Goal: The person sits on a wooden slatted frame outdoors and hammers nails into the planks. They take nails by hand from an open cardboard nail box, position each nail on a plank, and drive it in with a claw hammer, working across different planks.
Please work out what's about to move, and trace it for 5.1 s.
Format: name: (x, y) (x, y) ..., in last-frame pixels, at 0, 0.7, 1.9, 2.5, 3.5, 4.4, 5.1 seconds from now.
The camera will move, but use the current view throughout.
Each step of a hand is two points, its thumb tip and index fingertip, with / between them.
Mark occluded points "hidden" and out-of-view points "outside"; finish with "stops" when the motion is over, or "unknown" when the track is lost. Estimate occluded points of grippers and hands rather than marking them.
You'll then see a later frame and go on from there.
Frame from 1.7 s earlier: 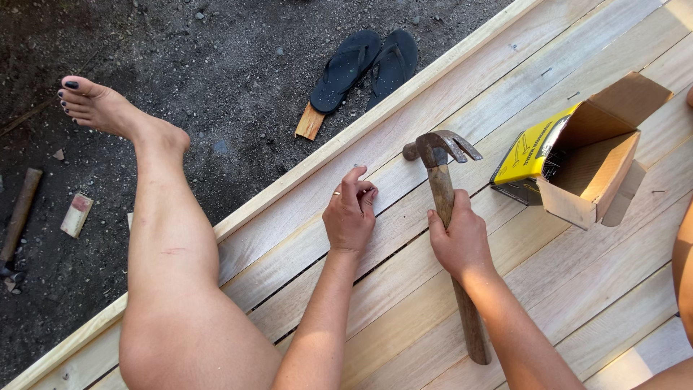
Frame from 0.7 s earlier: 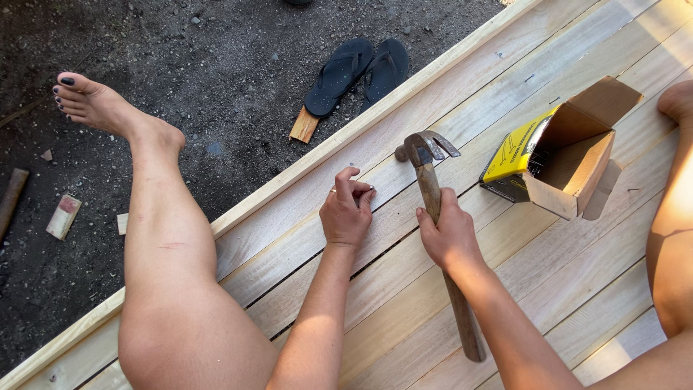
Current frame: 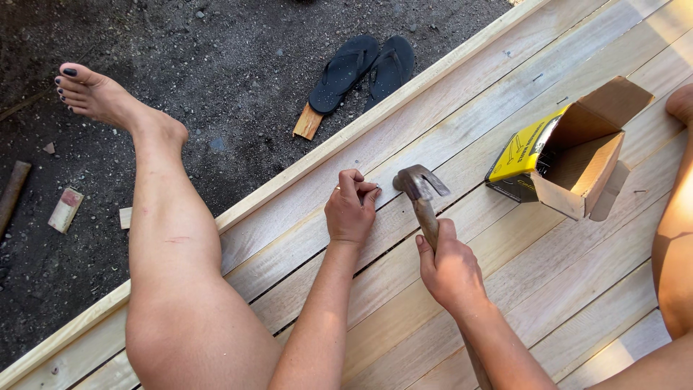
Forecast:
claw hammer with wooden handle: (432, 236) (417, 230) (637, 241) (615, 250) (461, 235) stops
left hand: (377, 190)/(358, 181) (363, 197)/(349, 165) (524, 151)/(528, 149) (489, 142)/(485, 138) (390, 211)/(385, 211) (399, 216)/(392, 215) (400, 217)/(394, 215)
right hand: (420, 236)/(436, 231) (412, 242)/(427, 230) (625, 225)/(617, 227) (598, 245)/(591, 239) (447, 233)/(461, 228) stops

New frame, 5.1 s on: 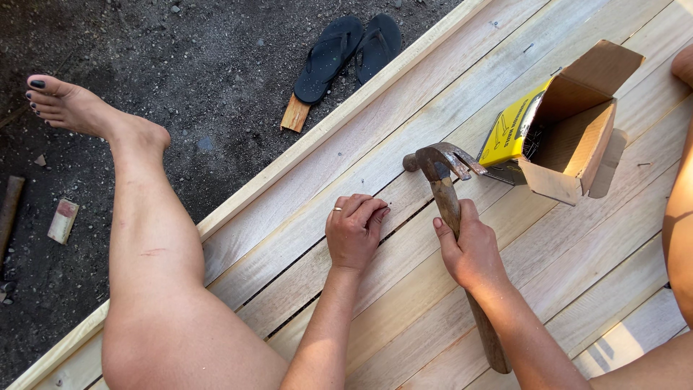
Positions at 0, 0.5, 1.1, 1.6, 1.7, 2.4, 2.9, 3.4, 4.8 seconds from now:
claw hammer with wooden handle: (453, 219) (451, 218) (454, 251) (445, 259) (455, 259) (424, 242) (577, 259) (626, 258) (535, 275)
left hand: (389, 208)/(382, 207) (391, 209)/(382, 209) (394, 211)/(386, 210) (386, 212)/(380, 203) (373, 210)/(364, 191) (353, 205)/(338, 176) (441, 154)/(441, 135) (497, 125)/(496, 120) (490, 259)/(487, 247)
right hand: (438, 217)/(451, 214) (436, 217)/(450, 213) (438, 254)/(452, 243) (431, 265)/(445, 256) (439, 266)/(454, 253) (417, 252)/(434, 244) (549, 252)/(571, 255) (601, 256)/(598, 267) (493, 268)/(519, 244)

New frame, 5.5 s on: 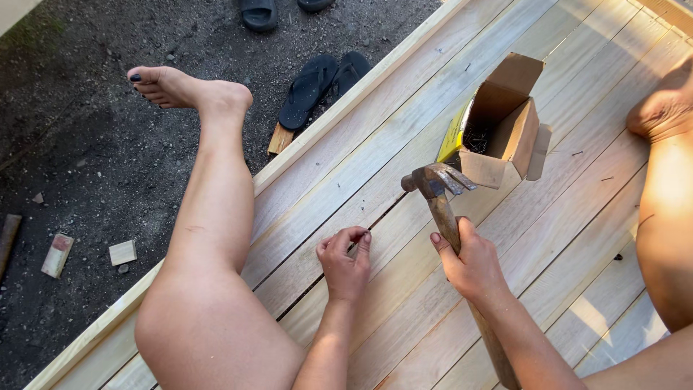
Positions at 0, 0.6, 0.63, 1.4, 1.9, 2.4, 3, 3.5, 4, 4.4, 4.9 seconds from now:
claw hammer with wooden handle: (450, 236) (451, 241) (451, 241) (449, 241) (458, 254) (442, 274) (455, 267) (434, 267) (544, 214) (561, 218) (554, 215)
small steel nail: (367, 233) (385, 236) stops
left hand: (365, 232)/(362, 232) (382, 242)/(381, 243) (382, 242)/(381, 243) (382, 245)/(385, 245) (389, 243)/(386, 241) (387, 241)/(384, 237) (354, 234)/(332, 209) (355, 232)/(332, 207) (464, 147)/(477, 141) (457, 136)/(458, 137) (491, 151)/(480, 159)
right hand: (432, 236)/(449, 239) (436, 242)/(450, 236) (435, 242)/(450, 236) (434, 243)/(449, 235) (445, 262)/(455, 258) (439, 286)/(449, 273) (447, 280)/(453, 265) (433, 280)/(445, 274) (524, 213)/(529, 222) (555, 202)/(544, 216) (514, 212)/(533, 209)

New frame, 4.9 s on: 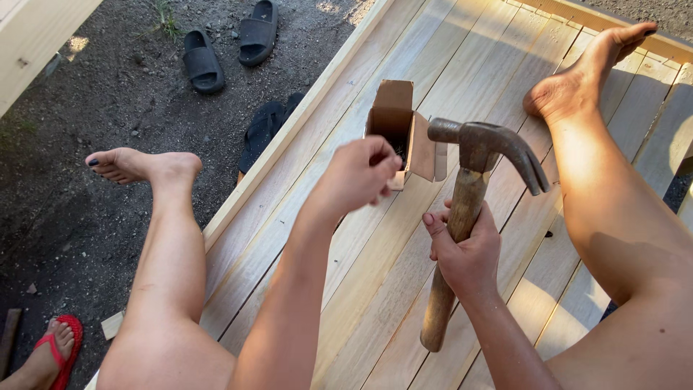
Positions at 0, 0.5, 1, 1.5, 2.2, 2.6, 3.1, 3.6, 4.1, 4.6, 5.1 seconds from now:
claw hammer with wooden handle: (463, 211) (423, 242) (406, 246) (400, 244) (392, 237) (391, 245) (407, 259) (408, 264) (403, 261) (401, 258) (398, 256)
small steel nail: hidden (359, 256) (354, 274) (355, 265) (358, 260) (325, 275) (355, 287) (359, 279) (363, 280) (358, 278) (368, 277)
left hand: (398, 165)/(393, 173) (362, 250)/(367, 254) (366, 267)/(365, 262) (368, 262)/(368, 250) (364, 257)/(365, 245) (331, 268)/(332, 265) (366, 295)/(361, 295) (370, 290)/(365, 295) (367, 290)/(365, 290) (365, 284)/(364, 284) (371, 283)/(369, 281)
right hand: (429, 216)/(447, 210) (398, 250)/(412, 245) (397, 255)/(417, 251) (393, 254)/(413, 247) (388, 250)/(406, 242) (387, 258)/(405, 251) (396, 268)/(414, 256) (397, 271)/(414, 258) (393, 270)/(411, 260) stops

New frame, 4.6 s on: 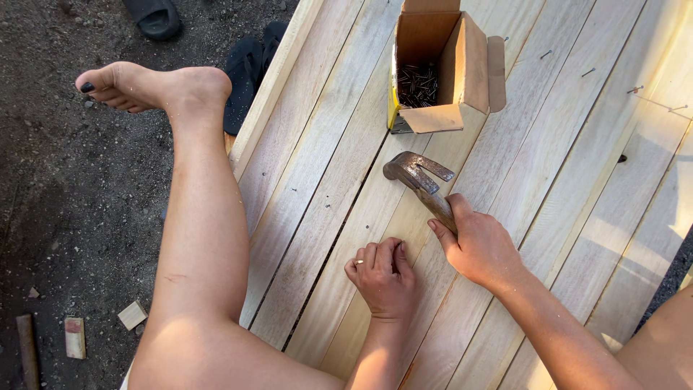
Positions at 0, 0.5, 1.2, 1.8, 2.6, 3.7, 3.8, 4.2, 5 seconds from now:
claw hammer with wooden handle: (441, 209) (437, 208) (495, 287) (464, 286) (467, 284) (537, 181) (530, 182) (517, 185) (502, 207)
open yellow cardboard nail box: (439, 70) (439, 70) (439, 70) (439, 70) (439, 70) (412, 93) (404, 90) (401, 73) (392, 71)
left hand: (401, 244)/(399, 244) (408, 242)/(406, 241) (407, 240)/(403, 238) (408, 238)/(404, 237) (365, 242)/(335, 221) (409, 68)/(411, 68) (402, 76)/(404, 77) (390, 86)/(394, 84) (388, 63)/(384, 58)
right hand: (431, 222)/(450, 206) (431, 222)/(448, 207) (479, 304)/(497, 285) (455, 301)/(470, 285) (449, 299)/(464, 287) (511, 174)/(519, 183) (507, 175)/(515, 186) (495, 182)/(499, 189) (485, 187)/(500, 186)

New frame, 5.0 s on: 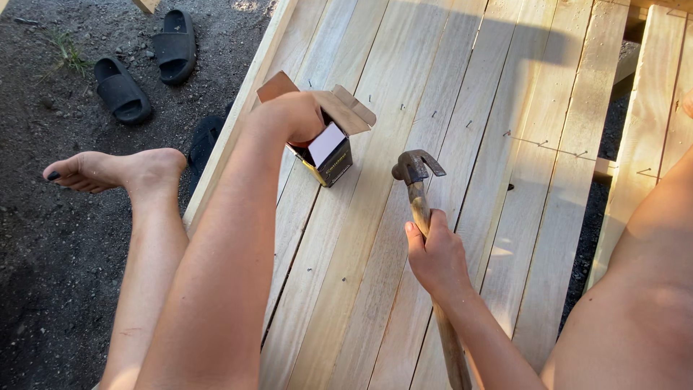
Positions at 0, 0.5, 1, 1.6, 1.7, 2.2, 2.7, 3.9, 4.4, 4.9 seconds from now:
claw hammer with wooden handle: (428, 238) (424, 225) (443, 228) (513, 244) (520, 241) (429, 193) (433, 189) (515, 320) (434, 275) (446, 295)
small steel nail: hidden (309, 152) (260, 157) (284, 125) (310, 114) (333, 186) hidden (288, 199) (368, 252) (372, 276)
left hand: (317, 129)/(316, 125) (310, 149)/(310, 151) (250, 158)/(251, 142) (275, 132)/(274, 123) (303, 120)/(299, 111) (330, 188)/(330, 185) (389, 214)/(393, 211) (291, 206)/(294, 199) (366, 253)/(365, 250) (369, 277)/(368, 273)
right hand: (410, 223)/(425, 221) (410, 214)/(426, 213) (412, 168)/(427, 183) (469, 155)/(503, 161) (478, 158)/(509, 166) (414, 156)/(426, 168) (421, 186)/(434, 179) (494, 266)/(504, 280) (421, 268)/(439, 272) (434, 284)/(448, 288)

